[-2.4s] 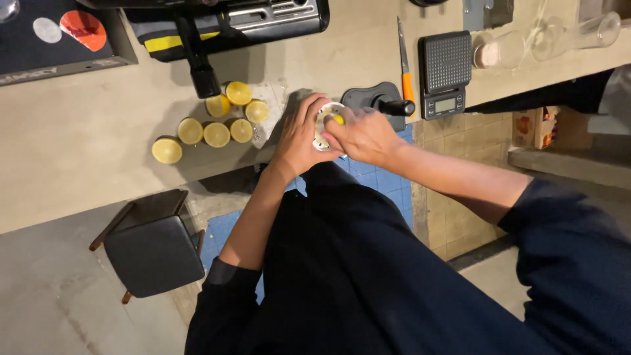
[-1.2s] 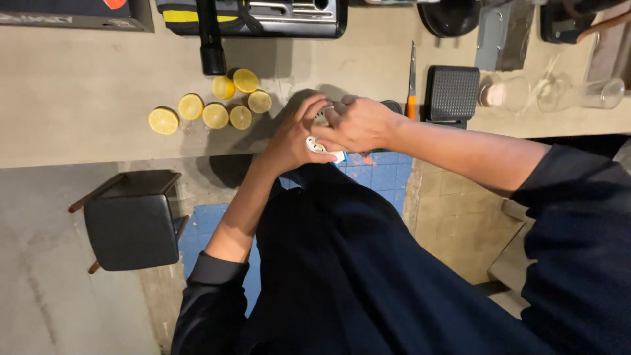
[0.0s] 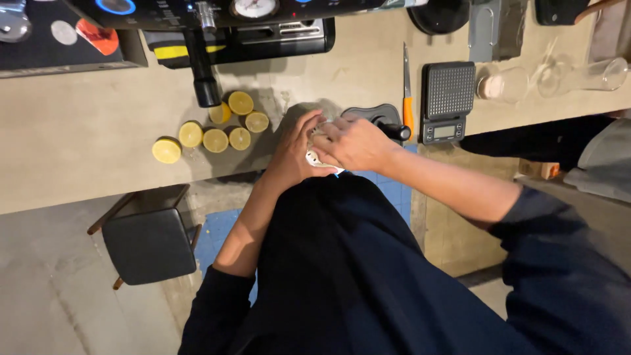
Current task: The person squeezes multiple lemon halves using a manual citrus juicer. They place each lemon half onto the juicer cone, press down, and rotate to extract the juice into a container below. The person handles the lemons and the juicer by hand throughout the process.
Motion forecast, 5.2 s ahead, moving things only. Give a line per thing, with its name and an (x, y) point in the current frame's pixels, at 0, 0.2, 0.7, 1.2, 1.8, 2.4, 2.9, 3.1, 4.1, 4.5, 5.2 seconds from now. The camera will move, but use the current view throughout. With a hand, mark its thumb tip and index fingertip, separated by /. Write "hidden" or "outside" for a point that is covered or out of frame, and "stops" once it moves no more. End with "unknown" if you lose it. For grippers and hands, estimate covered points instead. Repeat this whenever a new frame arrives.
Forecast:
white manual citrus juicer: (323, 148) (323, 150) (326, 135) (327, 143) stops
right hand: (315, 149)/(321, 143) (312, 158)/(315, 150) (309, 155)/(315, 149) (326, 162)/(333, 147) (322, 153)/(325, 144) (310, 143)/(321, 141) (307, 158)/(316, 148) (308, 142)/(320, 138) (312, 143)/(331, 143) (319, 144)/(338, 137) (324, 126)/(340, 141)

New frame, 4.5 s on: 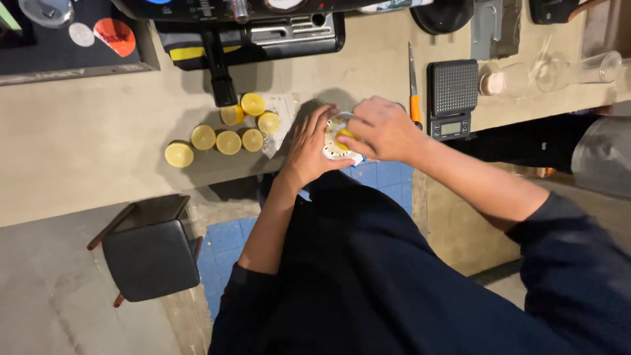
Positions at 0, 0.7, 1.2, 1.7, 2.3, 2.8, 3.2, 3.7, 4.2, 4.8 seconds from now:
right hand: (340, 139)/(358, 132) (341, 123)/(357, 137) (345, 120)/(360, 138) (344, 118)/(357, 136) (337, 123)/(347, 140) (336, 119)/(341, 131) (337, 146)/(351, 142) (335, 119)/(350, 130) (335, 121)/(347, 132) (337, 127)/(342, 136)

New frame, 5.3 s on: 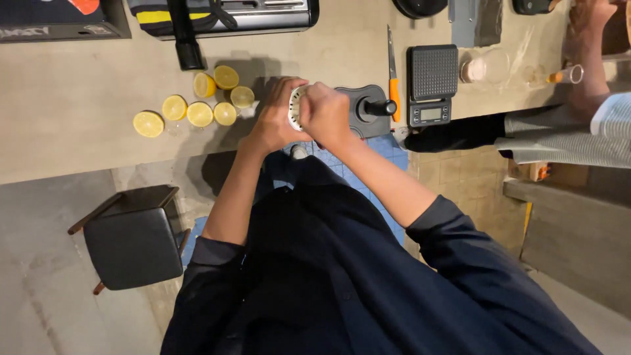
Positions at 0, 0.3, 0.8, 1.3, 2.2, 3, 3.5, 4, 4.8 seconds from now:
left hand: (316, 135)/(306, 84) (320, 139)/(298, 84) (319, 146)/(307, 89) (314, 144)/(309, 85) (313, 140)/(303, 80) (315, 140)/(296, 57) (311, 141)/(301, 66) (317, 144)/(307, 73) (319, 152)/(316, 85)
right hand: (304, 97)/(310, 107) (294, 101)/(303, 100) (323, 84)/(336, 96) (302, 98)/(313, 102) (300, 92)/(307, 98) (300, 96)/(308, 99) (304, 110)/(304, 95) (312, 113)/(308, 106) (316, 126)/(307, 118)

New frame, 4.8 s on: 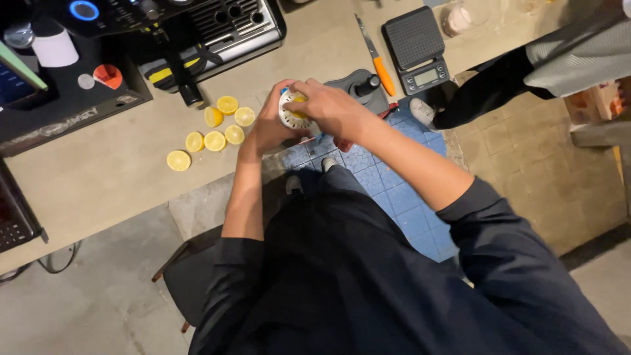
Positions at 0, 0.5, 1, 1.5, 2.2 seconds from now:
left hand: (316, 139)/(296, 82) (311, 138)/(291, 82) (314, 141)/(292, 84) (312, 144)/(298, 90) (312, 128)/(280, 87)
right hand: (306, 117)/(296, 112) (309, 106)/(303, 108) (311, 107)/(312, 109) (304, 109)/(311, 107) (325, 141)/(292, 105)

